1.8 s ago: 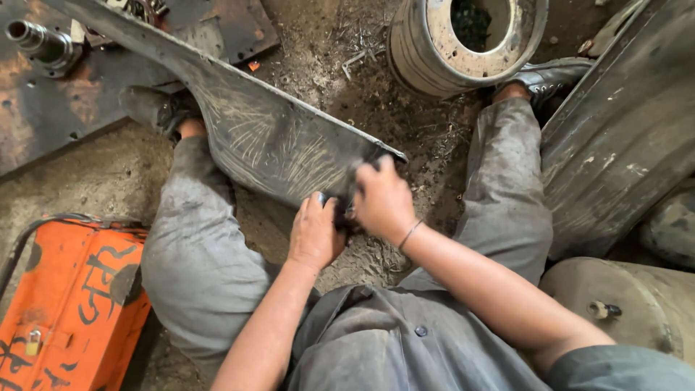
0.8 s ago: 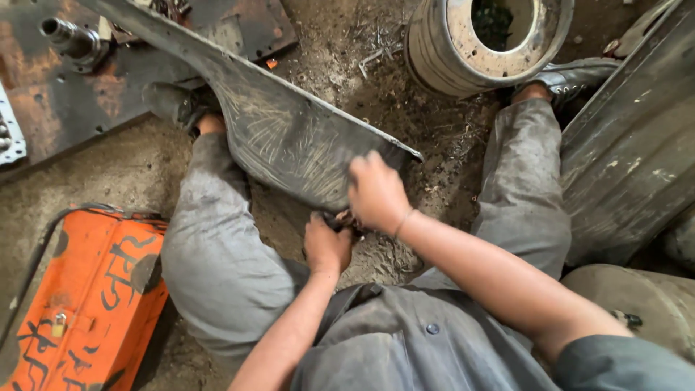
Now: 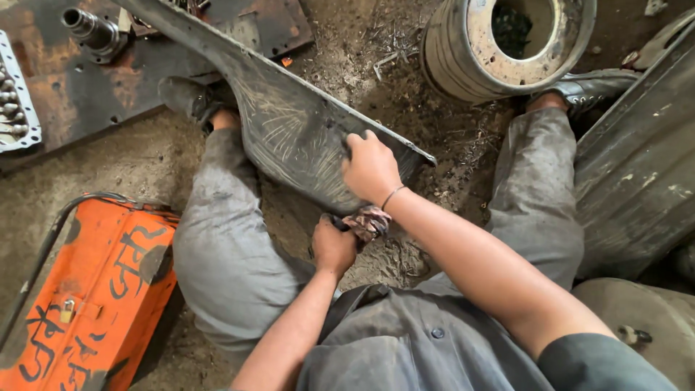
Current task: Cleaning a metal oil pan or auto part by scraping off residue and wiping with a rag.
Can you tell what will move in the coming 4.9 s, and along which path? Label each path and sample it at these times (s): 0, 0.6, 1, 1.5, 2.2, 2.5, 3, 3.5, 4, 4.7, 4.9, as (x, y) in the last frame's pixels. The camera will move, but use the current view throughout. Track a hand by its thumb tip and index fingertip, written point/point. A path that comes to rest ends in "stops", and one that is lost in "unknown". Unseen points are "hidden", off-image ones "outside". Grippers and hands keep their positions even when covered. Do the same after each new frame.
metal scraper blade: (346, 147) (342, 165) (340, 177) (336, 192) (402, 168) (415, 174) (420, 175) (419, 179) (413, 188) (415, 181) (414, 180)
dirty pink patterned rag: (367, 224) (362, 228) (361, 230) (354, 243) (363, 226) (361, 227) (359, 228) stops
left hand: (357, 225)/(341, 226) (354, 222)/(341, 222) (354, 228)/(344, 229) (358, 225)/(347, 226) (347, 224)/(337, 227) stops
right hand: (342, 176)/(344, 162) (346, 181)/(348, 166) (345, 180)/(346, 168) (355, 199)/(356, 187) (398, 201)/(399, 189) (412, 209)/(408, 192) (419, 203)/(418, 189) (416, 200)/(418, 187) (414, 204)/(415, 186) (415, 198)/(416, 179) (413, 198)/(414, 179)

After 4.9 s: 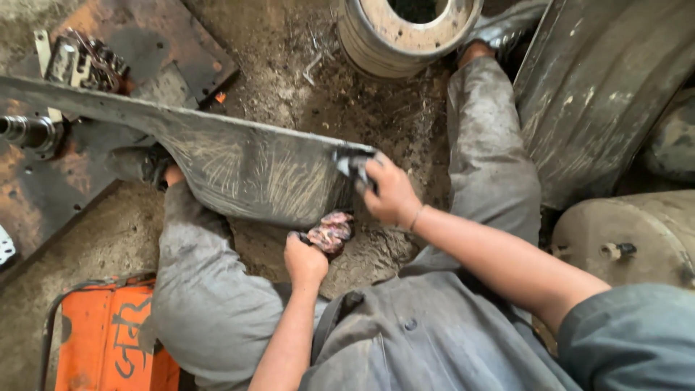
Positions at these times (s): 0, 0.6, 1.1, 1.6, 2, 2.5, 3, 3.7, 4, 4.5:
grey metal oil pan: (241, 163) (244, 163) (242, 167) (247, 161) (257, 168) (257, 160) (235, 160) stops
metal scraper blade: (356, 169) (359, 182) (355, 178) (370, 173) (371, 213) (371, 214) (378, 156) (353, 147) (354, 145) (345, 131)
dirty pink patterned rag: (330, 234) (332, 232) (331, 231) (333, 221) (347, 216) (354, 203) (322, 174) (330, 169) stops
left hand: (317, 234)/(308, 237) (319, 235)/(308, 238) (320, 235)/(310, 240) (320, 225)/(309, 228) (342, 217)/(348, 217) (345, 189)/(350, 193) (296, 139)/(273, 135) (325, 139)/(315, 127) (335, 136)/(310, 123) (331, 137)/(309, 128)
right hand: (362, 186)/(356, 169) (363, 193)/(361, 174) (363, 194)/(361, 173) (371, 186)/(373, 165) (383, 217)/(371, 204) (382, 225)/(366, 216) (387, 169)/(379, 155) (360, 161)/(360, 131) (358, 161)/(360, 131) (353, 150)/(355, 117)

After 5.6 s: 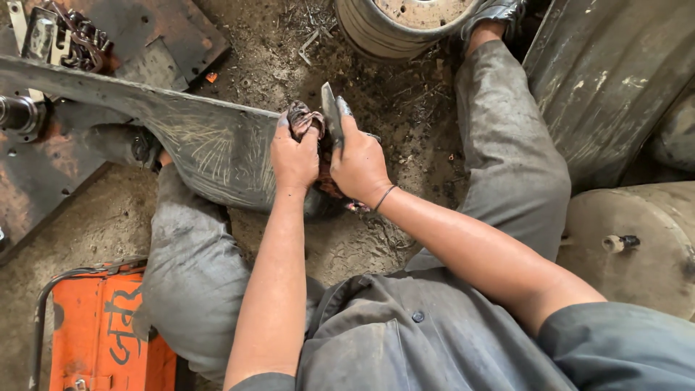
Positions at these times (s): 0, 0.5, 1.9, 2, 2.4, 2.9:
grey metal oil pan: (223, 149) (221, 148) (221, 153) (220, 152) (225, 150) (237, 163)
metal scraper blade: (332, 115) (343, 114) (300, 114) (321, 123) (320, 123) (391, 129)
dirty pink patterned rag: (319, 150) (321, 152) (277, 166) (283, 163) (289, 165) (331, 184)
left hand: (315, 125)/(299, 111) (314, 126)/(296, 108) (250, 158)/(255, 151) (252, 149)/(254, 148) (257, 147)/(256, 146) (286, 121)/(281, 129)
right hand: (341, 145)/(344, 112) (346, 146)/(349, 113) (303, 142)/(305, 108) (321, 151)/(328, 112) (331, 147)/(330, 113) (387, 156)/(397, 114)

